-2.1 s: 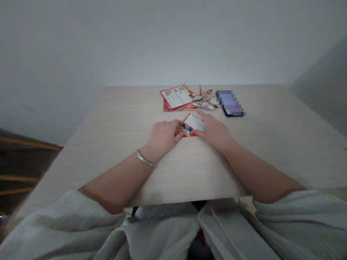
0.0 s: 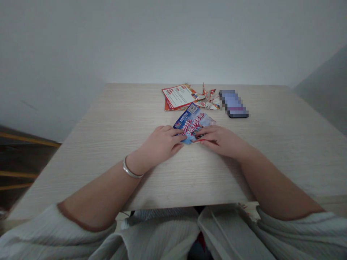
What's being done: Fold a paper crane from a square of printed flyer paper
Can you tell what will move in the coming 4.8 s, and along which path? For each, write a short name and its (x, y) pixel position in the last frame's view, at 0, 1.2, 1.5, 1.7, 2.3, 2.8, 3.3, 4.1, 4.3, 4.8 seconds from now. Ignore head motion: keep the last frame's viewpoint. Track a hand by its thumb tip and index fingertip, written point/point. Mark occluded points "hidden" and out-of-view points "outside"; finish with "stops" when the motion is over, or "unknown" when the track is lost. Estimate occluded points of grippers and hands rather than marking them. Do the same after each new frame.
colorful flyer paper with blue side: (194, 123) (202, 127) stops
left hand: (182, 145)/(186, 139) (185, 149)/(191, 143) (186, 150)/(191, 142) (186, 150)/(190, 143) (186, 153)/(192, 144) (186, 151)/(189, 143) (186, 151)/(189, 143) (184, 150)/(188, 142) (183, 150)/(188, 143) (183, 147)/(186, 143)
right hand: (199, 142)/(194, 145) (210, 131)/(212, 135) (211, 132)/(211, 135) (212, 133)/(212, 135) (199, 136)/(201, 139) (198, 135)/(201, 137) (198, 135)/(201, 137) (194, 136)/(199, 137) stops

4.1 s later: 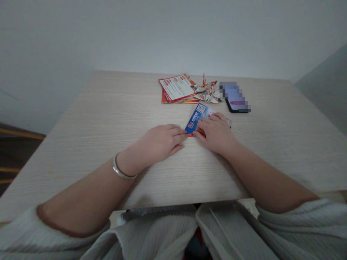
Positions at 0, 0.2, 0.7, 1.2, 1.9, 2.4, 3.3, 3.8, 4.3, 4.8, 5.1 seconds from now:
colorful flyer paper with blue side: (203, 119) (203, 119) (202, 119) (202, 118) (196, 120) (195, 119) (195, 120) (194, 119) (193, 118) stops
left hand: (183, 146)/(188, 138) (183, 146)/(187, 138) (183, 142)/(185, 138) (184, 142)/(188, 138) (184, 142)/(183, 134) (190, 147)/(190, 133) (191, 145)/(191, 135) (191, 146)/(191, 132) (191, 146)/(191, 132) (188, 142)/(188, 129) (189, 142)/(189, 131)
right hand: (195, 131)/(199, 132) (195, 131)/(199, 133) (195, 131)/(199, 133) (193, 130)/(197, 132) (203, 128)/(201, 123) (206, 127)/(206, 123) (207, 129)/(201, 128) (199, 133)/(194, 131) (200, 132)/(198, 133) (199, 128)/(192, 125) (202, 129)/(196, 128)

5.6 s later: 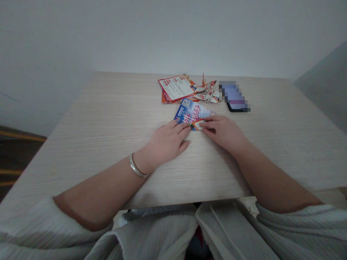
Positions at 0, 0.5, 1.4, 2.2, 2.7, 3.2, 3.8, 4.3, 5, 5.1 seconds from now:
colorful flyer paper with blue side: (192, 116) (192, 116) (192, 116) (191, 115) (192, 115) (194, 116) (192, 116) (192, 119) (189, 122) (189, 122)
left hand: (190, 142)/(190, 130) (189, 143)/(188, 130) (177, 134)/(174, 132) (182, 139)/(186, 132) (182, 139)/(186, 133) (181, 139)/(185, 133) (183, 137)/(185, 132) (185, 133)/(183, 134) (185, 133)/(181, 137) (185, 132)/(181, 137)
right hand: (203, 128)/(198, 127) (198, 134)/(190, 130) (195, 135)/(192, 134) (200, 133)/(195, 133) (207, 130)/(206, 135) (218, 129)/(214, 132) (201, 130)/(197, 125) (199, 129)/(196, 130) (204, 128)/(200, 129) (207, 125)/(203, 127)

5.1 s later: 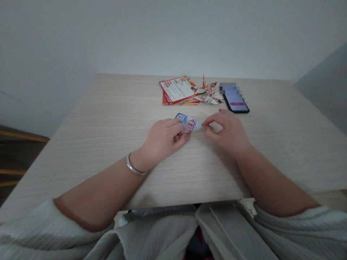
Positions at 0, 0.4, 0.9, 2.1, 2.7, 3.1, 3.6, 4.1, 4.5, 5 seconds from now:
colorful flyer paper with blue side: (189, 123) (189, 123) (188, 123) (199, 123) (190, 122) (189, 127) (188, 127) (185, 128) stops
left hand: (185, 133)/(181, 138) (183, 133)/(181, 138) (184, 134)/(182, 136) (167, 131)/(165, 132) (175, 132)/(180, 131) (184, 144)/(189, 144) (182, 149)/(192, 137) (182, 149)/(187, 135) (186, 143)/(183, 137) (183, 137)/(180, 141)
right hand: (207, 127)/(202, 128) (210, 125)/(206, 125) (194, 133)/(191, 134) (214, 129)/(210, 130) (208, 128)/(204, 129) (199, 131)/(198, 120) (203, 133)/(194, 126) (202, 133)/(195, 125) (197, 140)/(191, 136) (199, 137)/(193, 139)

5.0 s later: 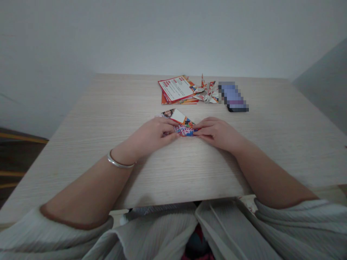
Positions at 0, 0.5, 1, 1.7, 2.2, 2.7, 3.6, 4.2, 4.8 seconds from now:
colorful flyer paper with blue side: (181, 125) (180, 127) (178, 128) (180, 127) (179, 126) (177, 126) (178, 122) (176, 120) (175, 119)
left hand: (181, 135)/(178, 139) (174, 128)/(174, 130) (171, 128)/(171, 126) (181, 140)/(177, 140) (173, 130)/(172, 132) (170, 127)/(169, 130) (179, 132)/(181, 130) (176, 134)/(182, 127) (182, 135)/(185, 127)
right hand: (197, 135)/(192, 137) (198, 135)/(191, 133) (191, 136)/(186, 134) (193, 139)/(188, 139) (194, 133)/(187, 127) (192, 131)/(183, 128) (191, 131)/(185, 130) (195, 129)/(190, 129) (195, 128)/(189, 129)

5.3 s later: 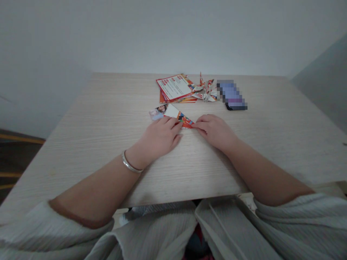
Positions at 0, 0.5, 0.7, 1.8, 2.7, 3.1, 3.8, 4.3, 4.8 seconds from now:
left hand: (181, 135)/(182, 126) (184, 136)/(186, 126) (184, 136)/(185, 127) (187, 140)/(187, 128) (187, 141)/(186, 127) (188, 142)/(188, 126) stops
right hand: (197, 127)/(190, 129) (200, 127)/(197, 129) (201, 128)/(197, 129) (203, 125)/(198, 125) (202, 127)/(196, 127) (202, 127)/(197, 127) (202, 128)/(197, 127) (207, 127)/(204, 129) (205, 127)/(197, 124)

